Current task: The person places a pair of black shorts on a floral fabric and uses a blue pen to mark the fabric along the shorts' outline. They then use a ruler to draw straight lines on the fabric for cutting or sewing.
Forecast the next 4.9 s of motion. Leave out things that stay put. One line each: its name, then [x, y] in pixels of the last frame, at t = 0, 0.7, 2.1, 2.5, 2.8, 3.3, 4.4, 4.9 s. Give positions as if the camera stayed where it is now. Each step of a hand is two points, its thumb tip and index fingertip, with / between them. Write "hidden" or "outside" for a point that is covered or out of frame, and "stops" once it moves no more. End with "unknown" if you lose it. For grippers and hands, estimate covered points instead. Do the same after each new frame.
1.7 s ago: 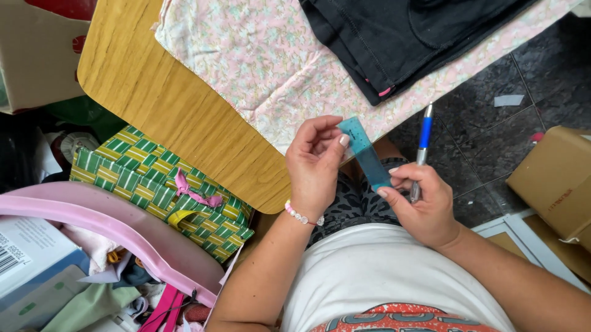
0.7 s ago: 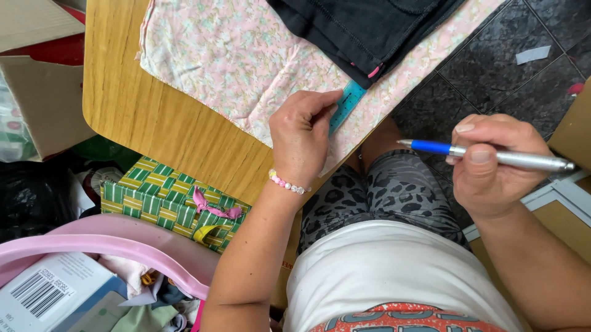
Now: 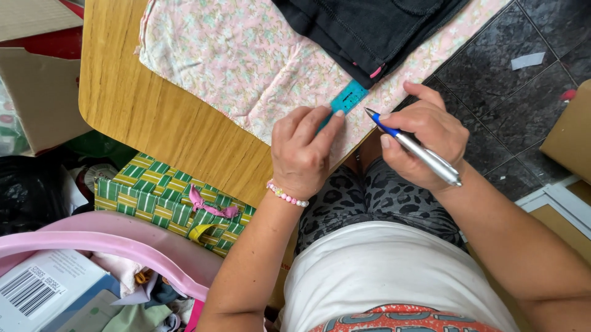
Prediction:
small turquoise plastic ruler: [336, 108] [335, 109] [332, 124] [270, 106] [228, 40] [238, 38] [225, 28] [225, 26]
blue and silver pen: [414, 148] [401, 137] [484, 143] [484, 134] [422, 103] [379, 109] [317, 65] [291, 50]
left hand: [333, 125]/[340, 112] [334, 131]/[344, 117] [324, 137]/[321, 122] [271, 115]/[264, 96] [229, 60]/[220, 25] [234, 57]/[228, 21] [220, 49]/[223, 37] [219, 50]/[223, 36]
right hand: [385, 134]/[387, 121] [365, 123]/[370, 119] [441, 125]/[446, 115] [441, 118]/[443, 106] [391, 95]/[389, 84] [350, 97]/[348, 85] [286, 50]/[291, 34] [259, 36]/[264, 32]

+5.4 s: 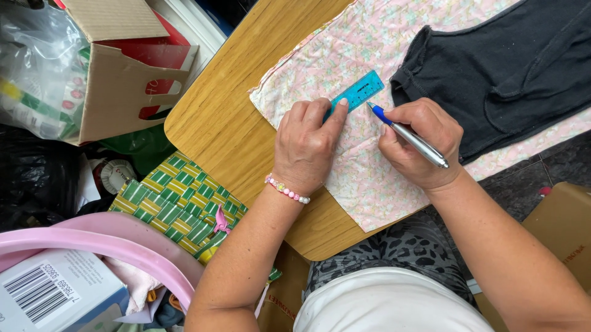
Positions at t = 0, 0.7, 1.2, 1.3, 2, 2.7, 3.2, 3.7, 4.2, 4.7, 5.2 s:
small turquoise plastic ruler: [349, 99] [350, 98] [348, 100] [349, 103] [350, 101] [347, 104] [397, 201] [403, 179] [392, 163] [399, 162] [399, 160]
blue and silver pen: [408, 135] [413, 133] [497, 191] [502, 208] [526, 236] [528, 250] [493, 231] [468, 212] [470, 213] [450, 218] [449, 216]
left hand: [336, 115]/[343, 105] [335, 115]/[342, 107] [319, 124]/[336, 98] [327, 126]/[333, 100] [312, 125]/[325, 110] [324, 130]/[324, 115] [422, 208]/[405, 203] [406, 179]/[388, 169] [372, 147]/[365, 130] [374, 145]/[370, 128] [376, 143]/[372, 126]
right hand: [383, 116]/[387, 116] [390, 113]/[396, 114] [462, 170]/[472, 161] [470, 184]/[476, 175] [496, 214]/[503, 206] [499, 231]/[506, 223] [446, 233]/[464, 218] [424, 211]/[445, 200] [428, 211]/[447, 202] [421, 214]/[425, 208] [420, 213]/[424, 206]

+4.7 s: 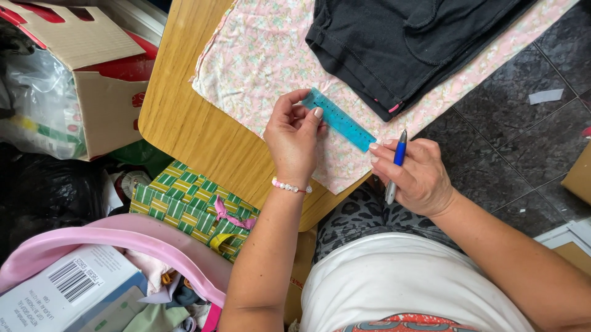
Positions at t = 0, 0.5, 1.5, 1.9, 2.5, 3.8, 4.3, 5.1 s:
blue and silver pen: [397, 166] [397, 164] [396, 162] [396, 163] [395, 162] [405, 164] [405, 162] [348, 118]
left hand: [317, 109]/[308, 94] [317, 107]/[309, 91] [318, 107]/[301, 90] [340, 126]/[327, 110] [365, 139]/[333, 109] [361, 140]/[332, 110] stops
right hand: [371, 168]/[369, 160] [370, 167]/[369, 158] [371, 168]/[370, 157] [372, 168]/[369, 156] [371, 166]/[370, 157] [389, 153]/[392, 152] [387, 152]/[389, 152] [345, 124]/[333, 106]

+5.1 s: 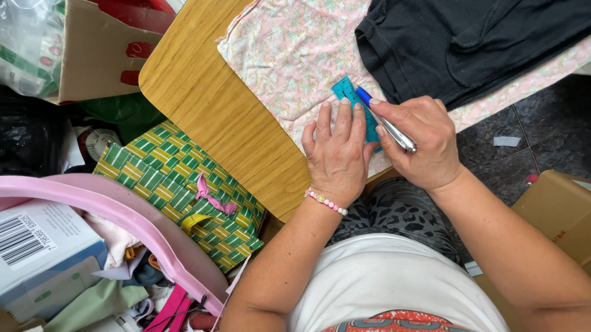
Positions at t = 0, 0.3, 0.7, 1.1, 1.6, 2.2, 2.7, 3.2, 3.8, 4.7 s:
small turquoise plastic ruler: [361, 113] [361, 114] [361, 115] [363, 117] [360, 114] [329, 91] [326, 100] [326, 105] [325, 103] [320, 88]
blue and silver pen: [384, 118] [384, 119] [416, 159] [455, 137] [429, 117] [428, 118] [361, 148] [387, 145] [362, 115] [377, 112]
left hand: [376, 142]/[359, 108] [375, 143]/[359, 108] [375, 144]/[359, 108] [382, 152]/[356, 106] [377, 156]/[362, 86] [355, 130]/[328, 53] [338, 154]/[286, 84] [317, 98]/[302, 72] [321, 103]/[294, 74] [297, 43]/[303, 40]
right hand: [380, 123]/[373, 103] [379, 124]/[373, 104] [413, 160]/[405, 147] [445, 153]/[438, 132] [416, 140]/[414, 117] [412, 140]/[413, 118] [351, 176]/[344, 150] [368, 163]/[366, 146] [340, 136]/[342, 118] [356, 125]/[361, 119]

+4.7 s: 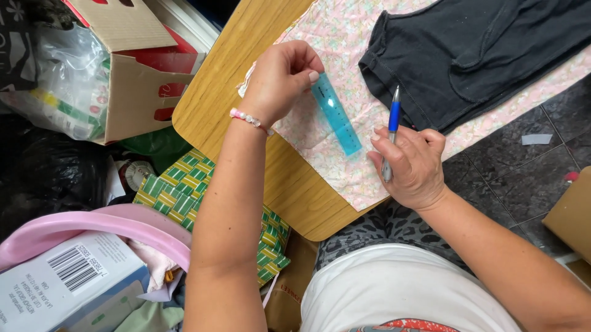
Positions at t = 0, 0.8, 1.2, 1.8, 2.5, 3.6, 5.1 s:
small turquoise plastic ruler: [335, 114] [339, 97] stops
blue and silver pen: [392, 133] [377, 134] [377, 133] [376, 133] [378, 134] [376, 134] [418, 133]
left hand: [311, 77]/[316, 75] [306, 69]/[308, 60] [304, 75]/[306, 67] [316, 89]/[315, 66] [331, 113]/[321, 67] [337, 120]/[324, 84] [359, 121]/[325, 73]
right hand: [373, 146]/[377, 141] [383, 143]/[363, 138] [381, 142]/[363, 138] [380, 142]/[362, 137] [369, 149]/[359, 137] [369, 150]/[359, 138] [413, 133]/[416, 126]

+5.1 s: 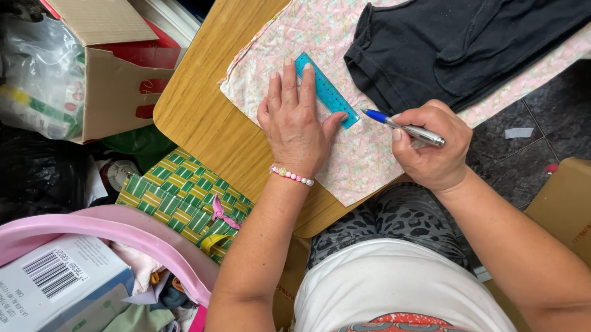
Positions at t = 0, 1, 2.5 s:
blue and silver pen: [403, 127] [382, 112] [354, 97]
right hand: [397, 127]/[400, 120] [374, 112]/[376, 109] [351, 99]/[350, 89]

